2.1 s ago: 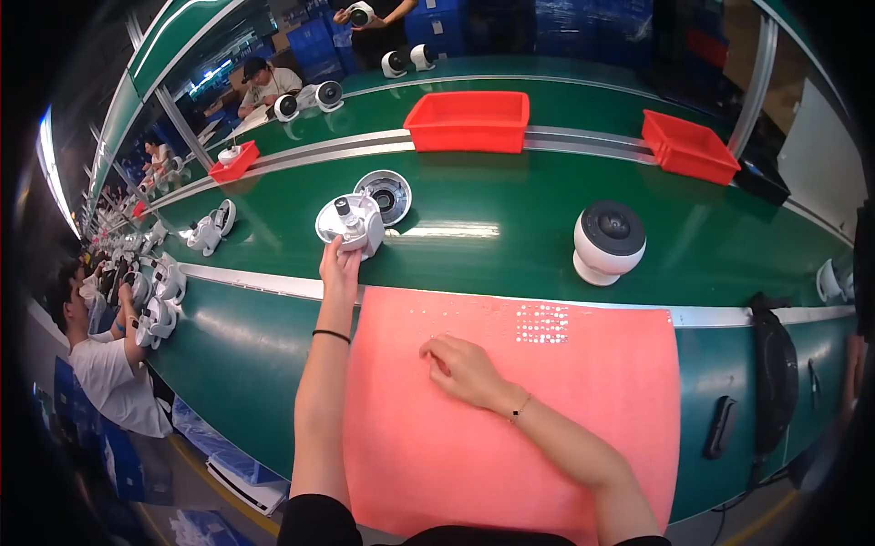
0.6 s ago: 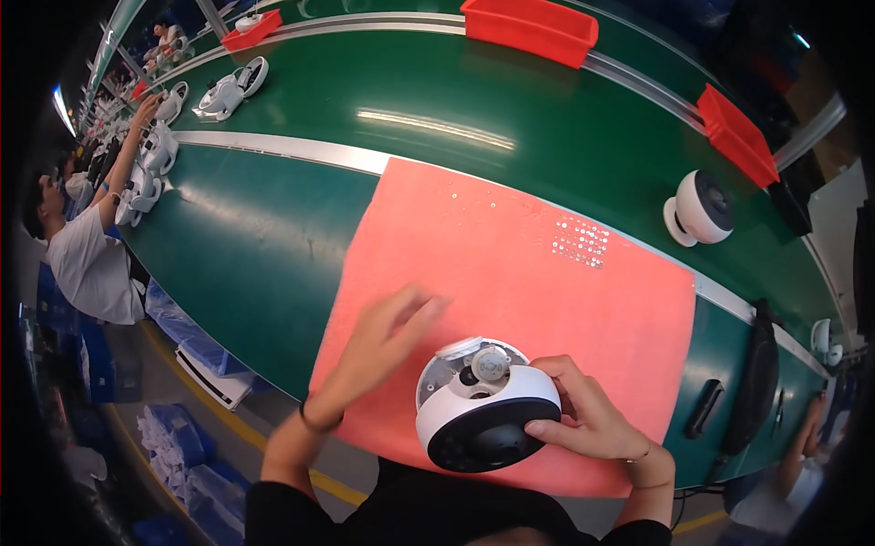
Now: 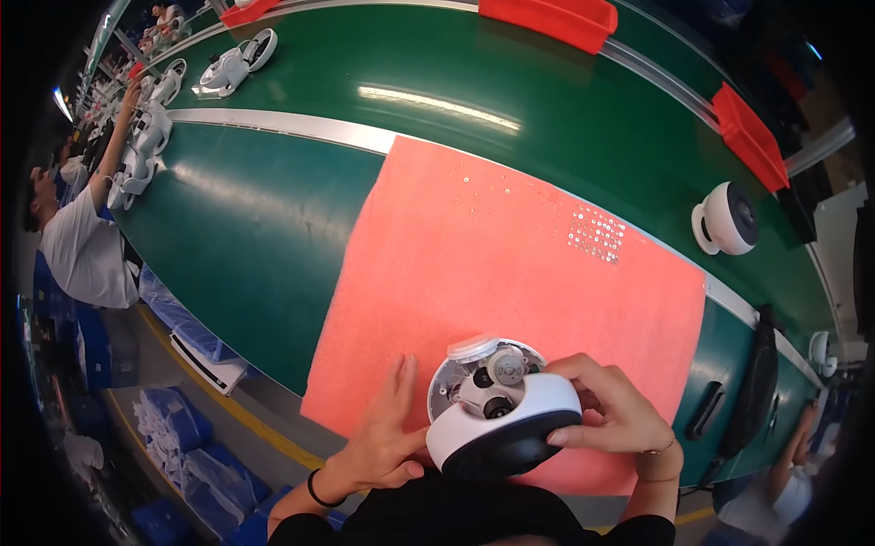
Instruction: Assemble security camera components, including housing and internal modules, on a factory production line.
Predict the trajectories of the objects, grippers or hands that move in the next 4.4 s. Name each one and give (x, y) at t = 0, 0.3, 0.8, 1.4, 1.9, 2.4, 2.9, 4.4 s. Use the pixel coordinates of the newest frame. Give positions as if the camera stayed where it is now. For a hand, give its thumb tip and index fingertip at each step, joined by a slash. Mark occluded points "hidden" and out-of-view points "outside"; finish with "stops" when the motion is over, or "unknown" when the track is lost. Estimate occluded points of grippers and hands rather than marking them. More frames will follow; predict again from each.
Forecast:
white dome security camera with black face: (502, 408) (495, 406) (496, 403) (491, 399) (492, 398) (536, 330) (603, 146) (727, 217)
white dome security camera with black face: (235, 66) (235, 66) (235, 66) (235, 66) (235, 66) (235, 66) (235, 66) (320, 65)
left hand: (427, 470)/(451, 410) (444, 450)/(448, 407) (456, 439)/(419, 407) (445, 430)/(401, 417) (461, 425)/(445, 386) (488, 378)/(470, 258) (398, 136)/(448, 120) (288, 81)/(292, 93)
right hand: (543, 443)/(540, 381) (530, 418)/(527, 367) (532, 390)/(545, 366) (519, 370)/(553, 361) (509, 382)/(512, 346) (521, 363)/(551, 252) (479, 230)/(561, 134) (711, 217)/(706, 211)

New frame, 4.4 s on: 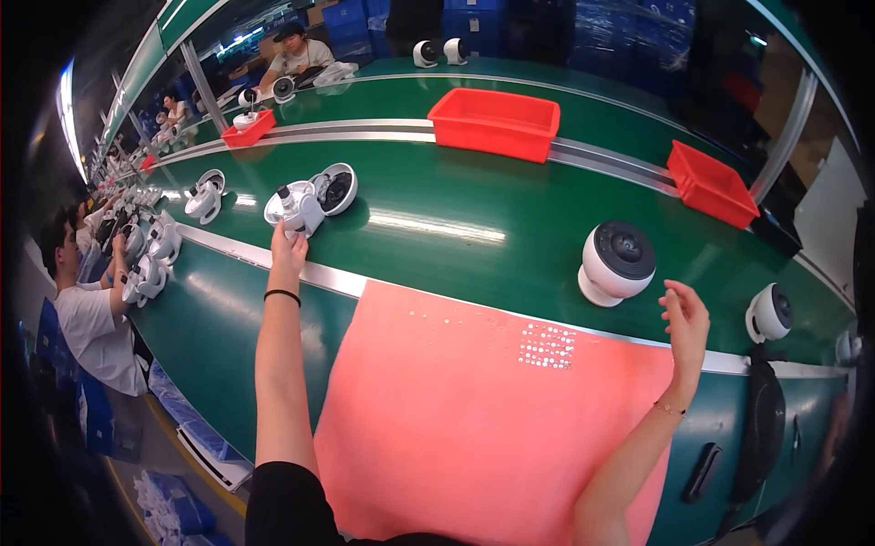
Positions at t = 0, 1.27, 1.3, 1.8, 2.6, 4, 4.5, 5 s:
white dome security camera with black face: (309, 201) (376, 420) (382, 441) (401, 509) (417, 498) (422, 497) stops
left hand: (280, 218)/(286, 227) (333, 302)/(358, 311) (355, 325)/(379, 334) (407, 410)/(424, 410) (388, 537)/(389, 502) (400, 525)/(359, 511) (397, 522)/(358, 511) (392, 513)/(362, 501)
right hand: (665, 293)/(662, 287) (487, 497)/(473, 496) (487, 509)/(473, 504) (477, 524)/(470, 480) (470, 513)/(468, 480) (457, 494)/(480, 471) (432, 541)/(390, 517) (446, 529)/(427, 475)

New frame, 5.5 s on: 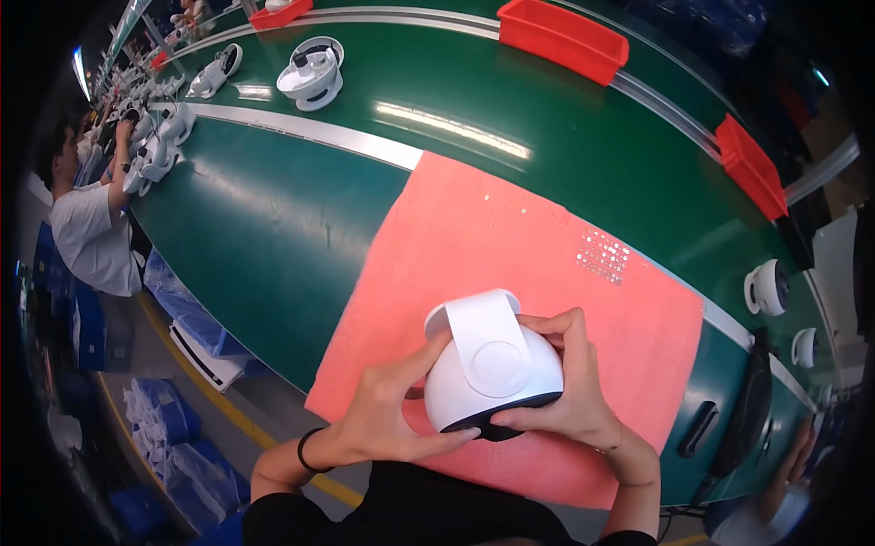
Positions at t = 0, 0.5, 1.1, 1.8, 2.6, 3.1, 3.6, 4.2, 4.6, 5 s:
white dome security camera with black face: (492, 369) (470, 226) (650, 191) (714, 254) stops
white dome security camera with black face: (312, 74) (312, 74) (312, 74) (356, 69) (509, 160) (573, 354) (476, 438) (474, 410) stops
left hand: (467, 430)/(453, 324) (398, 206)/(436, 189) (499, 151)/(501, 152) (337, 89)/(344, 100) (350, 123)/(387, 145) (431, 175)/(449, 193) (530, 397)/(517, 378) (444, 459)/(415, 420) (429, 455)/(387, 439) (438, 450)/(389, 433)
right hand: (487, 417)/(533, 329) (477, 307)/(551, 201) (651, 197)/(636, 197) (772, 282)/(783, 285) (544, 254)/(520, 234) (571, 403)/(580, 410) (513, 464)/(517, 407) (513, 439)/(526, 409) (522, 415)/(549, 409) (508, 421)/(543, 386)

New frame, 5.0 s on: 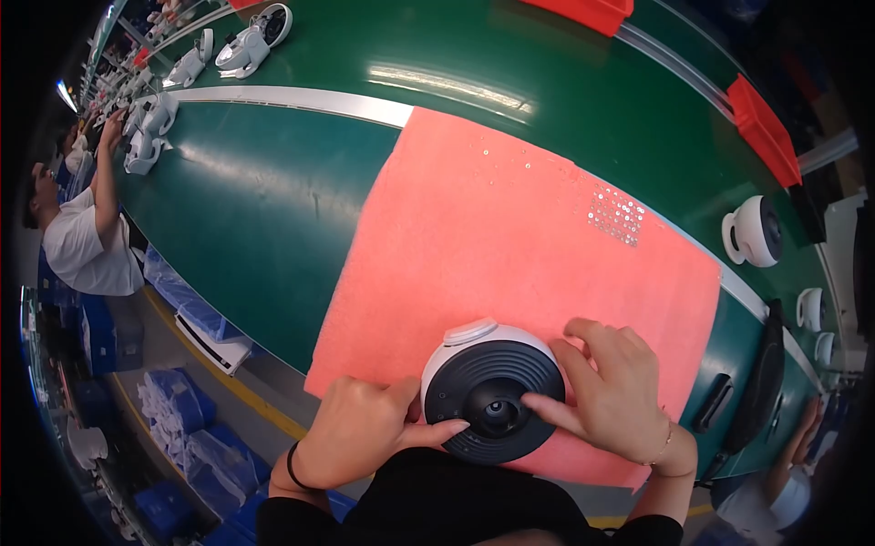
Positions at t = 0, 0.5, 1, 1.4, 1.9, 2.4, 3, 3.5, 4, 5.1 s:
white dome security camera with black face: (492, 393) (485, 391) (530, 369) (663, 280) (617, 116) (681, 123) (740, 191) stops
white dome security camera with black face: (253, 42) (253, 42) (253, 42) (253, 42) (253, 42) (253, 42) (304, 29) (322, 29) (384, 54) (439, 420)
left hand: (454, 432)/(402, 415) (449, 425)/(398, 404) (491, 427)/(473, 312) (437, 253)/(466, 188) (505, 83)/(530, 109) (380, 80)/(402, 84) (294, 58)/(297, 69) (292, 56)/(299, 63) (304, 57)/(329, 82) (490, 297)/(468, 309)
right hand: (529, 400)/(566, 361) (519, 442)/(489, 398) (513, 411)/(551, 313) (512, 321)/(581, 192) (583, 142)/(598, 120) (668, 139)/(659, 149) (444, 312)/(432, 265) (435, 312)/(424, 264) (508, 221)/(472, 169) (490, 442)/(500, 373)

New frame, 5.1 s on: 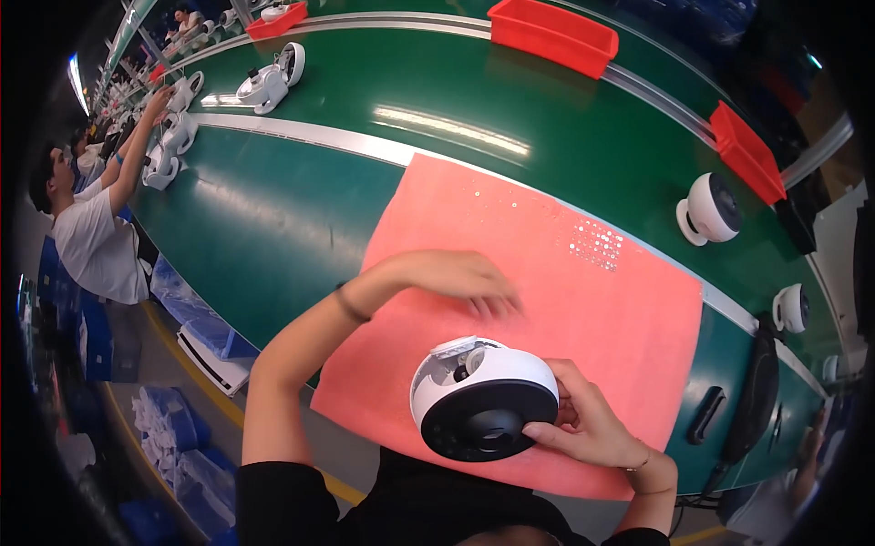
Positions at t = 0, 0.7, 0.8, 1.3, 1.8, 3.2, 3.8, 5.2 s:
white dome security camera with black face: (484, 400) (470, 386) (472, 386) (466, 386) (466, 384) (496, 341) (505, 178) (702, 176)
white dome security camera with black face: (271, 79) (271, 79) (271, 79) (271, 79) (271, 79) (271, 79) (271, 79) (420, 86)
left hand: (509, 313)/(486, 328) (438, 447)/(398, 420) (439, 446)/(399, 422) (434, 435)/(389, 415) (429, 433)/(387, 409) (477, 411)/(461, 306) (390, 184)/(449, 154) (357, 96)/(359, 100)
right hand: (518, 434)/(522, 376) (515, 436)/(528, 375) (516, 430)/(529, 374) (524, 388)/(541, 383) (514, 392)/(529, 367) (493, 386)/(521, 303) (478, 259)/(547, 155) (649, 185)/(695, 161)

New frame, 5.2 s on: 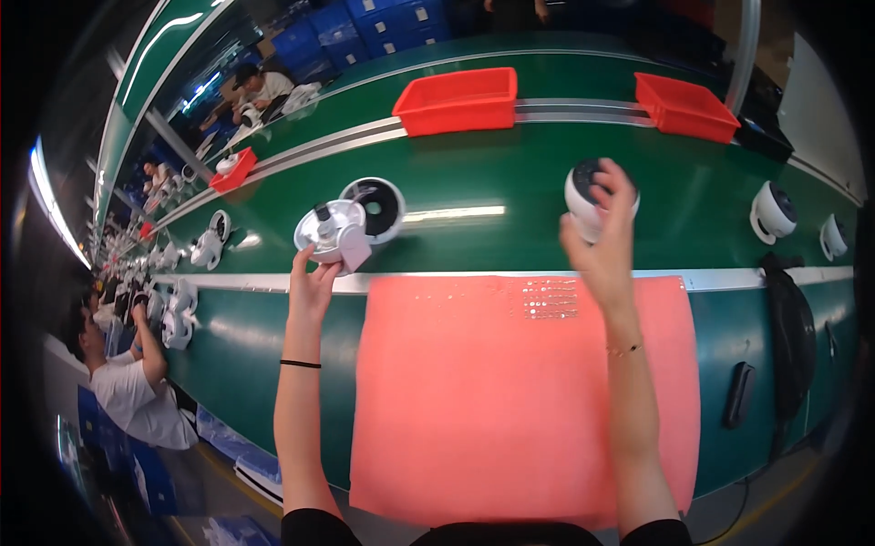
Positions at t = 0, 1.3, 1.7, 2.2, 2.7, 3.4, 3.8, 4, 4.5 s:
white dome security camera with black face: (599, 199) (543, 270) stops
white dome security camera with black face: (347, 225) (405, 477) (400, 469) (398, 465) (400, 467) (393, 464) (396, 469) (405, 471) (405, 470)
left hand: (308, 246)/(315, 243) (490, 414)/(489, 423) (443, 512)/(424, 484) (423, 536)/(429, 498) (433, 519)/(419, 494) (434, 509)/(393, 500) stops
right hand: (569, 224)/(604, 174) (509, 497)/(501, 443) (490, 502)/(497, 466) (502, 481)/(506, 456) (499, 497)/(500, 456) (482, 456)/(518, 442) (460, 497)/(456, 464) (467, 518)/(444, 504) (469, 528)/(450, 504)

